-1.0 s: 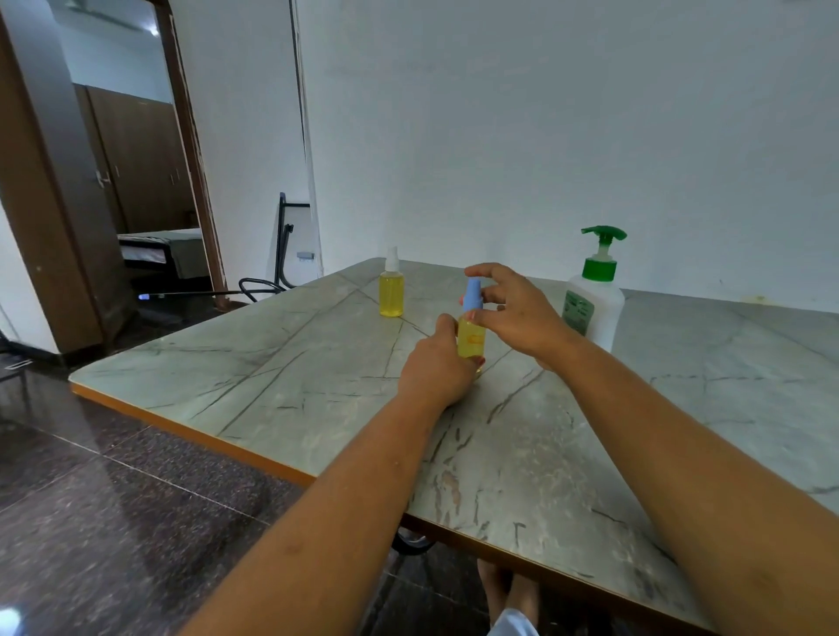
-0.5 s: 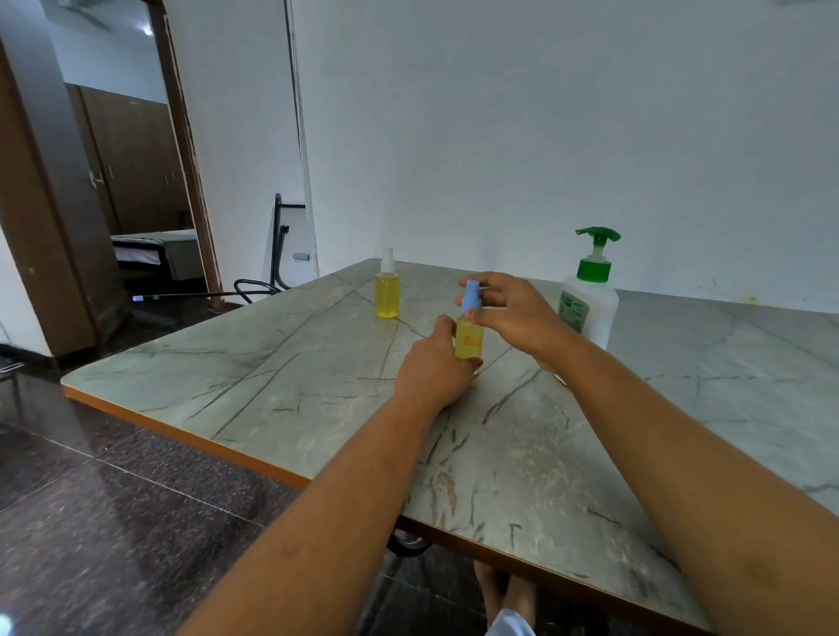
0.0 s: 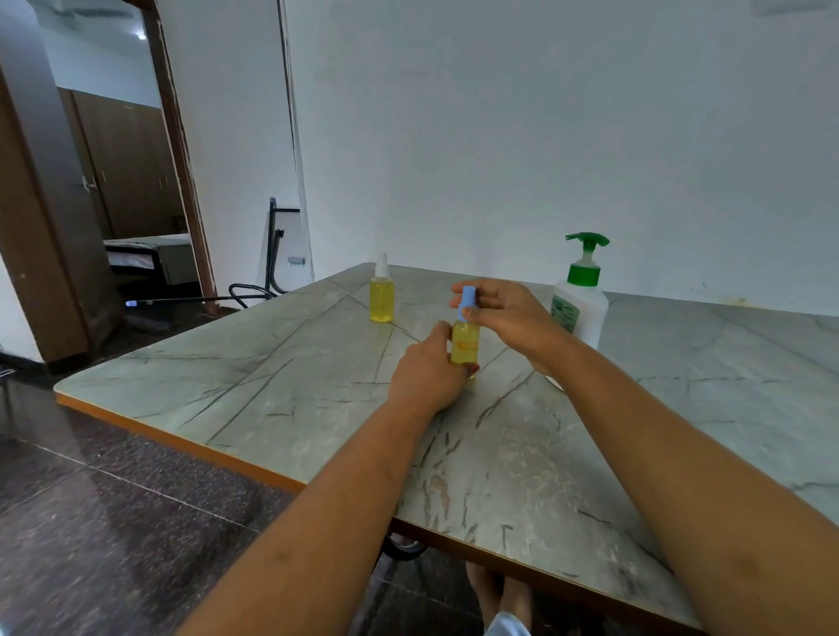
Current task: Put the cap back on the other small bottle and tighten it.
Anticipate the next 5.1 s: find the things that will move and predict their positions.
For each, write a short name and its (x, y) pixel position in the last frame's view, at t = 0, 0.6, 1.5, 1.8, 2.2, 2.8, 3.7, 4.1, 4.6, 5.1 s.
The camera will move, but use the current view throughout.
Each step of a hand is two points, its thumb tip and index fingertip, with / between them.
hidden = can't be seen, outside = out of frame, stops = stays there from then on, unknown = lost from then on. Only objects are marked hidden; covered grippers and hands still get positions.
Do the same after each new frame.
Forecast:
small yellow bottle with blue top: (464, 344) (465, 345) (466, 346) (463, 343) (466, 343) (478, 337) (539, 328) (543, 321) (550, 318) (572, 326)
blue spray cap: (468, 302) (469, 303) (470, 301) (464, 304) (470, 303) (482, 301) (543, 293) (546, 290) (555, 289) (579, 295)
small yellow bottle with white top: (381, 294) (381, 294) (381, 294) (381, 294) (381, 294) (381, 294) (381, 294) (381, 294) (411, 295) (517, 313)
white and green Dettol pump bottle: (578, 312) (578, 312) (578, 312) (578, 312) (578, 312) (558, 322) (692, 311) stops
left hand: (476, 360)/(457, 340) (477, 359)/(458, 337) (475, 357)/(459, 339) (473, 357)/(454, 339) (475, 360)/(459, 346) (487, 357)/(473, 339) (545, 342)/(534, 326) (405, 286)/(377, 260) (427, 299)/(407, 287) (535, 324)/(517, 307)
right hand: (459, 314)/(451, 289) (460, 320)/(455, 291) (454, 315)/(459, 292) (436, 332)/(455, 299) (549, 241)/(569, 224) (539, 366)/(524, 324) (638, 301)/(768, 311) (506, 327)/(559, 291) (527, 326)/(545, 320) (549, 335)/(567, 330)

